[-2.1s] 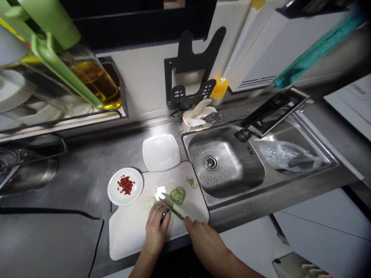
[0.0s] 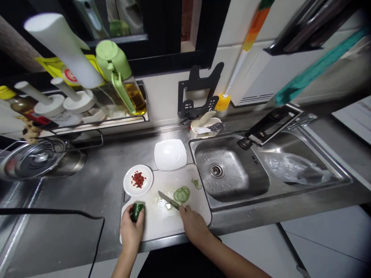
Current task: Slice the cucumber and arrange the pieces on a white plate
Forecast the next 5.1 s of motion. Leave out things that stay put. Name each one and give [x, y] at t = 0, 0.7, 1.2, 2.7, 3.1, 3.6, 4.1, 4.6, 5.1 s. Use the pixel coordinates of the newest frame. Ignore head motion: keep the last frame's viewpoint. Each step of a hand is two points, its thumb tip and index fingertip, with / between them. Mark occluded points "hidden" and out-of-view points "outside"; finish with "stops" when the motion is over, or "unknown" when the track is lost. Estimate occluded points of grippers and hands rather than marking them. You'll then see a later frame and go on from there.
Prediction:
kitchen knife: [172, 202] [187, 212] [192, 212] [187, 215] [179, 215] [178, 215] [176, 212] [181, 219] [186, 222]
cucumber slice: hidden [181, 209] [181, 209] [164, 202] stops
left hand: [141, 210]/[133, 204] [139, 212]/[126, 204] [185, 212]/[182, 200] [161, 201]/[162, 193] [163, 204]/[162, 197] [163, 204]/[162, 197] [163, 204]/[163, 197] [164, 204]/[162, 195] [161, 200]/[163, 200]
right hand: [189, 213]/[183, 212] [199, 219]/[192, 215] [197, 218]/[192, 211] [200, 229]/[194, 224] [193, 229]/[185, 218] [192, 229]/[184, 217] [190, 230]/[182, 216] [199, 241]/[189, 224] [209, 245]/[196, 229]

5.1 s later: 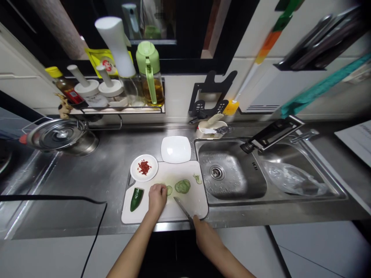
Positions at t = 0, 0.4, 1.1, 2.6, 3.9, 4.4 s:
kitchen knife: [185, 211] [185, 211] [187, 211] [185, 205] [180, 203] [185, 210]
cucumber slice: [169, 190] [161, 186] stops
cucumber slice: hidden hidden [179, 186] [172, 193] stops
left hand: [164, 188]/[166, 189] [156, 185]/[158, 186] [176, 185]/[178, 181] [167, 192]/[170, 193] stops
right hand: [205, 233]/[194, 219] [205, 231]/[195, 217] [208, 229]/[196, 218] [200, 225]/[190, 210] [193, 220]/[185, 210] [204, 234]/[193, 218]

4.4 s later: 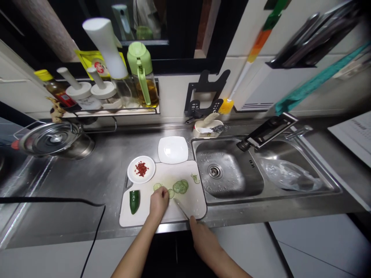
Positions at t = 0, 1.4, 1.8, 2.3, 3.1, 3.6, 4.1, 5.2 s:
kitchen knife: [183, 210] [185, 211] [185, 210] [185, 210] [180, 201] [179, 200] [178, 200] [183, 205]
cucumber slice: [171, 194] [156, 186] [156, 186] [156, 186] [156, 186] [156, 186] [156, 186] hidden
cucumber slice: hidden [177, 187] [177, 187] [173, 189] [171, 190] [171, 189] [171, 189] [158, 187]
left hand: [165, 193]/[167, 195] [172, 188]/[175, 182] [172, 188]/[175, 184] [167, 188]/[169, 190] [165, 188]/[167, 192] [165, 188]/[167, 192] [165, 188]/[167, 191] [152, 188]/[154, 189]
right hand: [202, 233]/[191, 218] [205, 233]/[194, 218] [205, 233]/[194, 217] [206, 233]/[193, 218] [193, 218]/[185, 206] [193, 218]/[185, 206] [191, 216]/[184, 205] [201, 225]/[191, 210]

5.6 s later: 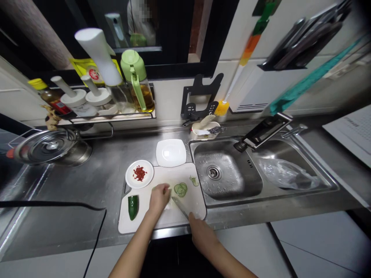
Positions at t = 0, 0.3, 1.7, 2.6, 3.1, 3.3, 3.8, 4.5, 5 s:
kitchen knife: [183, 208] [185, 211] [185, 210] [178, 203] [178, 203] [180, 207] [186, 215] stops
cucumber slice: hidden [179, 190] [169, 194] [169, 193] [169, 193] [169, 193] [158, 190] stops
left hand: [168, 190]/[169, 188] [177, 192]/[177, 192] [164, 193]/[165, 193] [164, 190]/[165, 192] [164, 191]/[165, 192] [164, 191]/[166, 194] [152, 190]/[154, 190] [152, 190]/[153, 188] [174, 191]/[175, 186]
right hand: [200, 230]/[190, 214] [200, 230]/[190, 215] [203, 229]/[192, 215] [190, 220]/[183, 208] [190, 221]/[183, 208] [196, 227]/[187, 213] [209, 236]/[196, 220] stops

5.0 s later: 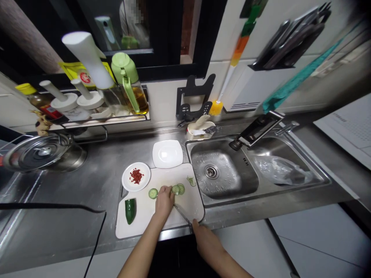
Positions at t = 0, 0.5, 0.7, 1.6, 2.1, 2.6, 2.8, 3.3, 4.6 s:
kitchen knife: [184, 215] [184, 215] [184, 215] [184, 215] [178, 206] [175, 204] [175, 203] [178, 208] [182, 212]
cucumber slice: [176, 190] [176, 189] [176, 189] [168, 196] [167, 196] [168, 195] [168, 196] [168, 196] [155, 193]
left hand: [171, 192]/[173, 187] [170, 192]/[172, 189] [171, 192]/[173, 191] [162, 197]/[164, 196] [162, 195]/[165, 197] [162, 194]/[165, 197] [162, 194]/[165, 197] [162, 194]/[165, 197] [152, 192]/[153, 188]
right hand: [206, 235]/[194, 221] [205, 235]/[194, 222] [205, 236]/[194, 221] [204, 233]/[192, 219] [191, 221]/[183, 210] [190, 221]/[182, 211] [188, 221]/[181, 209] [192, 228]/[184, 214] [202, 235]/[191, 218]

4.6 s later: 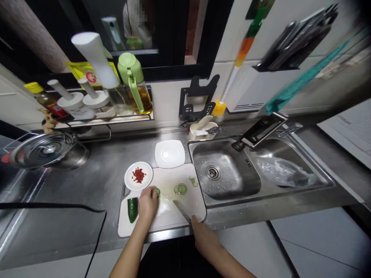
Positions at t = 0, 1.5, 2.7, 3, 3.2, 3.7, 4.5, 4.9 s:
kitchen knife: [184, 212] [184, 212] [181, 203] [179, 203] [179, 203] [185, 211] stops
cucumber slice: [177, 189] [171, 194] [171, 194] [171, 194] [171, 194] [171, 194] [156, 192] [156, 192]
left hand: [155, 191]/[156, 188] [166, 194]/[167, 196] [166, 193]/[168, 196] [166, 192]/[168, 196] [165, 193]/[168, 196] [165, 194]/[168, 196] [150, 193]/[152, 194] [158, 191]/[158, 187]
right hand: [204, 235]/[193, 218] [205, 234]/[193, 218] [194, 220]/[186, 209] [193, 220]/[185, 210] [192, 221]/[184, 209] [205, 232]/[194, 217] stops

